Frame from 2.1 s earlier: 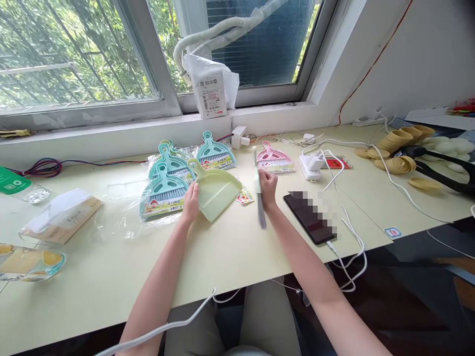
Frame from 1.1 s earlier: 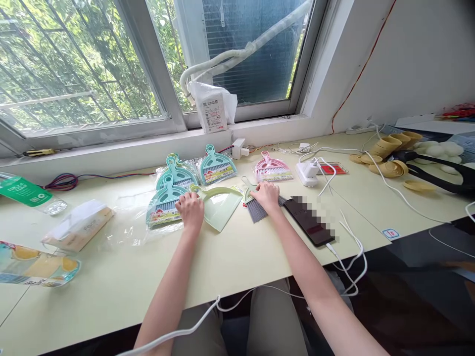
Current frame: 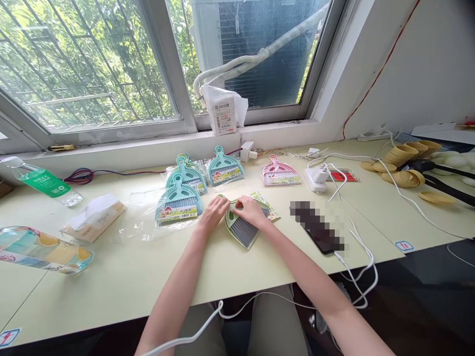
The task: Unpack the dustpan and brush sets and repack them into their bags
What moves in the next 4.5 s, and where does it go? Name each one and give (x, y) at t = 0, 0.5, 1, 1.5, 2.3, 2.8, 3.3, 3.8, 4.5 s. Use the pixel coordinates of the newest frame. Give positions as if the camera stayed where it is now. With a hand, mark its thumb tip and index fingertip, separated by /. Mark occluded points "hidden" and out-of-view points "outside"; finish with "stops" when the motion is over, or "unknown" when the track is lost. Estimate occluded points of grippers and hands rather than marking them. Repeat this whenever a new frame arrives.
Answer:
light green dustpan: (242, 223) (242, 224) (237, 216) (237, 205) (224, 197) (224, 197) (223, 197) (229, 198) (230, 196)
light green brush with gray bristles: (241, 225) (242, 226) (237, 217) (237, 207) (224, 198) (224, 198) (223, 198) (229, 199) (229, 195)
colorful paper label: (267, 209) (267, 209) (267, 209) (261, 211) (254, 214) (256, 217) (247, 220) (257, 210) (237, 205)
left hand: (224, 208)/(232, 206) (225, 211)/(233, 208) (224, 199)/(222, 188) (228, 200)/(229, 194) (220, 200)/(215, 193) (219, 200)/(214, 193) (219, 200)/(213, 193) (227, 202)/(221, 191) (230, 207)/(224, 193)
right hand: (233, 210)/(237, 209) (234, 211)/(238, 210) (234, 203)/(238, 202) (255, 184)/(255, 185) (251, 202)/(243, 198) (252, 206)/(242, 198) (251, 208)/(245, 199) (255, 203)/(248, 185) (245, 192)/(253, 177)

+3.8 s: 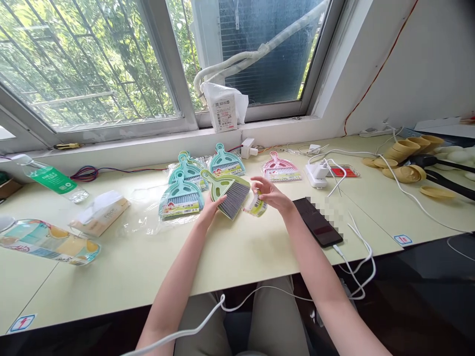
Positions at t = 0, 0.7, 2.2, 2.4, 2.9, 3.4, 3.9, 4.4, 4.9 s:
light green dustpan: (229, 193) (231, 191) (242, 179) (238, 182) (235, 191) (231, 191) (235, 187) (233, 182) (232, 181)
light green brush with gray bristles: (229, 194) (229, 190) (242, 179) (238, 182) (235, 190) (231, 191) (235, 186) (233, 182) (232, 180)
colorful paper label: (256, 204) (237, 199) (249, 182) (244, 186) (242, 194) (238, 195) (238, 191) stops
clear plastic bag: (142, 213) (142, 213) (184, 194) (188, 186) (190, 185) (195, 183) (215, 172) (222, 174) (223, 175)
left hand: (227, 197)/(222, 187) (230, 201)/(225, 188) (204, 201)/(213, 203) (205, 196)/(205, 197) (194, 193)/(196, 190) (207, 192)/(211, 189) (220, 193)/(219, 186) (228, 194)/(231, 189) (229, 195)/(234, 191)
right hand: (255, 197)/(248, 180) (245, 188)/(253, 172) (249, 186)/(250, 184) (246, 189)/(246, 186) (244, 195)/(243, 191) (239, 196)/(238, 192) (238, 193)/(239, 190) stops

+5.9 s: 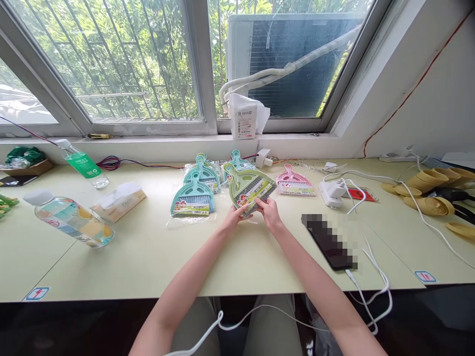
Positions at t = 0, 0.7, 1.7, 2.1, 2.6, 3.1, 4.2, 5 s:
light green dustpan: (249, 187) (248, 187) (243, 194) (247, 195) (247, 190) hidden (287, 182) (298, 183)
light green brush with gray bristles: (249, 186) (248, 186) (243, 193) (247, 194) (247, 189) hidden (287, 181) (298, 182)
colorful paper label: (254, 194) (253, 194) (245, 202) (249, 204) (246, 198) hidden (284, 188) (299, 189)
clear plastic bag: (248, 187) (248, 190) (244, 197) (248, 198) (247, 192) hidden (287, 184) (299, 184)
teal dustpan: (193, 198) (193, 198) (193, 198) (193, 198) (193, 198) (193, 198) (203, 198) (237, 193)
teal brush with blue-gray bristles: (193, 197) (193, 197) (193, 197) (193, 197) (193, 197) (193, 197) (203, 196) (237, 192)
colorful paper label: (191, 208) (191, 208) (191, 208) (191, 208) (191, 208) (191, 208) (202, 205) (242, 204)
clear plastic bag: (191, 203) (191, 203) (191, 203) (191, 203) (191, 203) (191, 203) (203, 202) (224, 187)
left hand: (250, 205)/(248, 199) (247, 202)/(250, 196) (236, 205)/(235, 203) (239, 204)/(238, 198) (232, 197)/(232, 197) (217, 195)/(218, 188) (191, 193)/(191, 195) (217, 191)/(225, 190)
right hand: (255, 198)/(256, 196) (254, 198)/(254, 195) (261, 196)/(260, 197) (260, 198)/(260, 191) (260, 200)/(266, 194) unknown

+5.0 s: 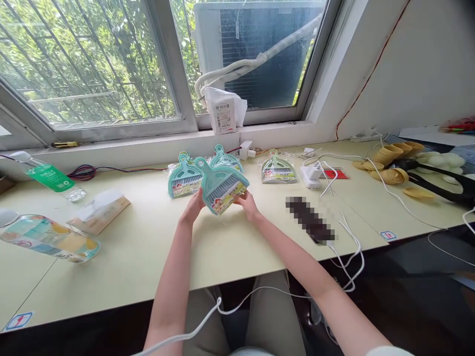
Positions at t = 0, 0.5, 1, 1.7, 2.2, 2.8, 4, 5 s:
teal dustpan: (222, 187) (221, 196) (224, 189) (222, 194) (236, 204) (214, 196) (235, 210) (235, 209)
teal brush with blue-gray bristles: (222, 186) (220, 195) (224, 188) (223, 196) (236, 202) (253, 201) (235, 211) (235, 210)
colorful paper label: (228, 197) (228, 203) (232, 197) (253, 206) (266, 204) hidden hidden hidden
clear plastic bag: (208, 182) (173, 183) (145, 206) stops
left hand: (202, 187)/(211, 186) (153, 200)/(160, 194) unknown
right hand: (232, 194)/(236, 191) (230, 198)/(232, 195) (237, 192)/(238, 190) (245, 188)/(245, 184) (241, 188)/(239, 193) (258, 184)/(259, 193) (241, 190)/(243, 193) (246, 186)/(242, 187)

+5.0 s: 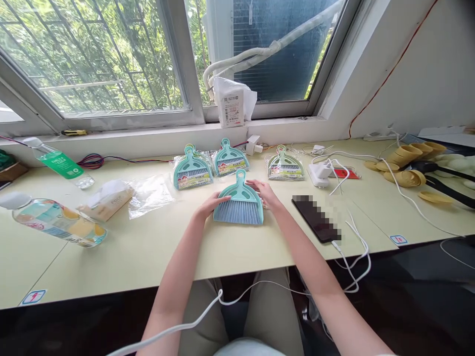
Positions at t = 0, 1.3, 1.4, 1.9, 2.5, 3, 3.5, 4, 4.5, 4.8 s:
teal dustpan: (239, 204) (225, 187) (225, 186) (237, 188) (234, 185) (238, 182) (240, 182) (241, 180) (240, 187) (238, 192)
teal brush with blue-gray bristles: (239, 205) (226, 189) (226, 188) (236, 186) (233, 184) (237, 181) (239, 181) (241, 179) (238, 186) (237, 191)
colorful paper label: hidden (252, 202) (251, 196) (241, 196) (238, 192) (241, 188) (242, 188) (246, 186) (248, 190) (247, 196)
clear plastic bag: (151, 196) (151, 196) (151, 196) (151, 196) (151, 196) (151, 196) (150, 198) (161, 170) (194, 177) (196, 175)
left hand: (232, 196)/(234, 195) (219, 186)/(219, 184) (220, 186)/(219, 183) (232, 188)/(233, 183) (230, 192)/(227, 182) (170, 192)/(160, 185) (170, 196)/(164, 197) (168, 181)/(168, 180) (201, 185)/(202, 184) (202, 184)/(204, 182)
right hand: (252, 181)/(248, 182) (255, 193)/(256, 189) (254, 188)/(256, 182) (245, 189)/(249, 178) (241, 188)/(243, 184) (244, 189)/(245, 187) (245, 189)/(247, 187) (248, 185)/(248, 183) (250, 189)/(248, 184) (248, 193)/(246, 187)

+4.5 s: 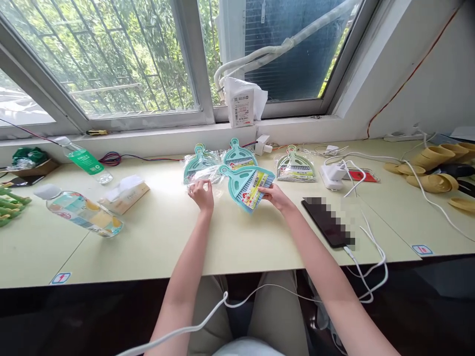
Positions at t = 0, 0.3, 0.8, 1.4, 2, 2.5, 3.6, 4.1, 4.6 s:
teal dustpan: (248, 186) (246, 191) (243, 191) (246, 182) (248, 179) (246, 178) (248, 177) stops
teal brush with blue-gray bristles: (246, 185) (244, 190) (240, 189) (245, 181) (247, 178) (246, 177) (248, 176) stops
colorful paper label: (256, 190) (255, 195) (244, 195) (248, 189) (251, 186) (249, 187) (251, 186) (252, 189) (253, 184)
clear plastic bag: (203, 175) (206, 173) (222, 171) (236, 169) (240, 167) (243, 170) (248, 175) stops
left hand: (210, 183)/(211, 182) (211, 182)/(212, 181) (231, 185)/(234, 185) (231, 182)/(232, 177) (243, 190)/(233, 174) (237, 186)/(228, 177) (242, 187)/(242, 182) stops
right hand: (258, 188)/(256, 184) (256, 192)/(254, 187) (246, 192)/(247, 188) (250, 188)/(251, 185) (253, 187)/(255, 184) (252, 187)/(254, 184) (255, 185)/(256, 182) (265, 180)/(260, 181) (255, 186)/(256, 181)

